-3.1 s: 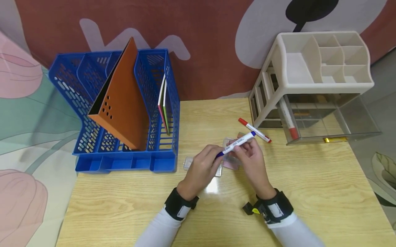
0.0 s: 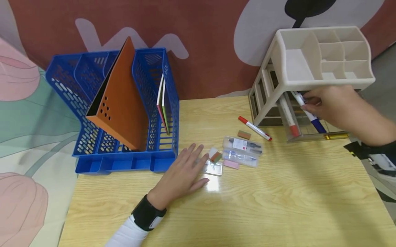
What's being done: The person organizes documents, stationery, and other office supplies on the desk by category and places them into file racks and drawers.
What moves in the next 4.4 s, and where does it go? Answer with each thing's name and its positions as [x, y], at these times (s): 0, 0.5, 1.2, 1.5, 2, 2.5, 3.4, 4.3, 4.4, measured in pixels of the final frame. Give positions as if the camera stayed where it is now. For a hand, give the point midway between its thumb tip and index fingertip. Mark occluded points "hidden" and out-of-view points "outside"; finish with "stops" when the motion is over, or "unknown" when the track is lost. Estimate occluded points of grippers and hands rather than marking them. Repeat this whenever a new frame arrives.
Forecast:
blue-capped white marker: [308, 112] [299, 114] stops
left hand: [210, 168] [210, 167] [206, 158] [207, 155] [210, 153] [214, 153] [220, 149] [223, 143] [223, 142]
right hand: [307, 104] [299, 107] [311, 106] [308, 115] [300, 142] [274, 155] [262, 139] [262, 136] [261, 136]

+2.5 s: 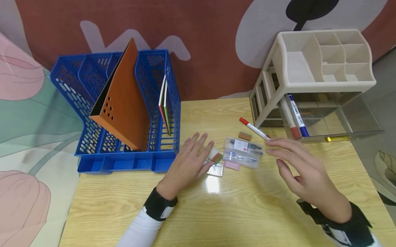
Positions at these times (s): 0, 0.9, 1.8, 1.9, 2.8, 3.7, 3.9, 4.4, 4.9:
red-capped white marker: [256, 130] [256, 130] [251, 131] [250, 130] [233, 144] [236, 142] [237, 143] [249, 146] [278, 147]
left hand: [215, 154] [221, 150] [223, 144] [224, 143] [222, 145] [222, 152] [225, 154] [222, 155] [220, 159]
right hand: [274, 156] [263, 141] [263, 137] [262, 138] [244, 147] [242, 140] [241, 140] [256, 140] [288, 137]

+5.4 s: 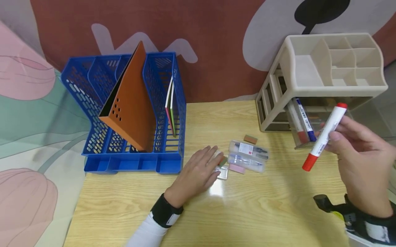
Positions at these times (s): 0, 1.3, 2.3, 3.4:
red-capped white marker: [325, 137] [347, 124] [320, 120] [316, 120]
left hand: [223, 163] [216, 173] [215, 171] [219, 165]
right hand: [336, 126] [342, 109] [319, 113] [364, 128]

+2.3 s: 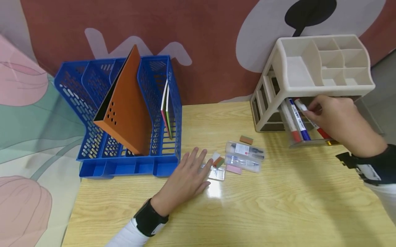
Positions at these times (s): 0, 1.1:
right hand: [312, 113] [354, 126]

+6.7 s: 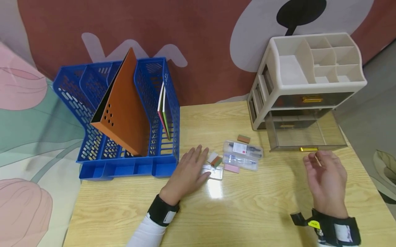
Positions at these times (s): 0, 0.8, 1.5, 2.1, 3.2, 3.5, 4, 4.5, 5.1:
brown-orange eraser: [244, 139] [244, 139] [244, 139] hidden hidden hidden [285, 125] [282, 127] [277, 130]
left hand: [211, 161] [210, 154] [208, 154] [206, 154] [208, 153] [209, 153] [219, 159] [226, 165] [217, 160]
right hand: [324, 152] [271, 150] [241, 137] [240, 138] [242, 134] [267, 126] [286, 126] [280, 127] [280, 125]

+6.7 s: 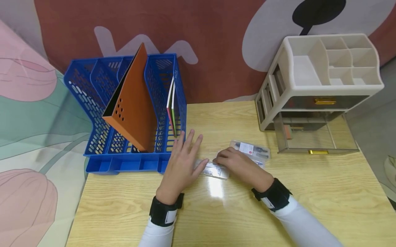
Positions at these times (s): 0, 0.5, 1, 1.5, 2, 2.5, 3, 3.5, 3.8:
orange and green eraser: [221, 160] [219, 159] hidden hidden hidden hidden hidden hidden [302, 128]
left hand: [206, 148] [208, 149] [215, 153] [219, 161] [220, 172] [218, 174] [215, 171] [214, 168] [216, 167]
right hand: [220, 164] [220, 160] [251, 149] [301, 129] [305, 130] [300, 128] [302, 127] [298, 132] [282, 147]

